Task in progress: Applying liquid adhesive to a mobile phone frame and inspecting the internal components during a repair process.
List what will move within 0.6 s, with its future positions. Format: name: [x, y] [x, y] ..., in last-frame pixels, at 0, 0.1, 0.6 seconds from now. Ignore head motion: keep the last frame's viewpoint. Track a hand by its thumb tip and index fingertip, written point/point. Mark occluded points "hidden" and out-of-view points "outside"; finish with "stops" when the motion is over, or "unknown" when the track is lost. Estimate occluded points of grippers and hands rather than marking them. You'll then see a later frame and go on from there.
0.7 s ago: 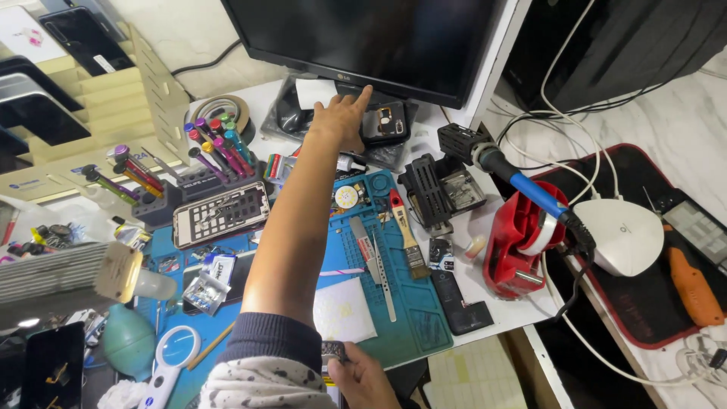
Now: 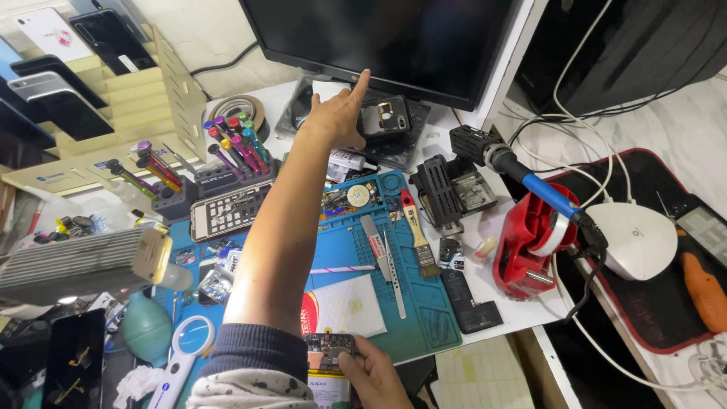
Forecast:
black phone back frame: [382, 117] [377, 117] [329, 234]
opened phone with exposed battery: [328, 384] [328, 388] outside
left hand: [359, 147]/[367, 72] [354, 147]/[360, 70] [303, 272]/[310, 171]
right hand: [338, 350]/[329, 337] [339, 351]/[329, 337] [328, 379]/[327, 353]

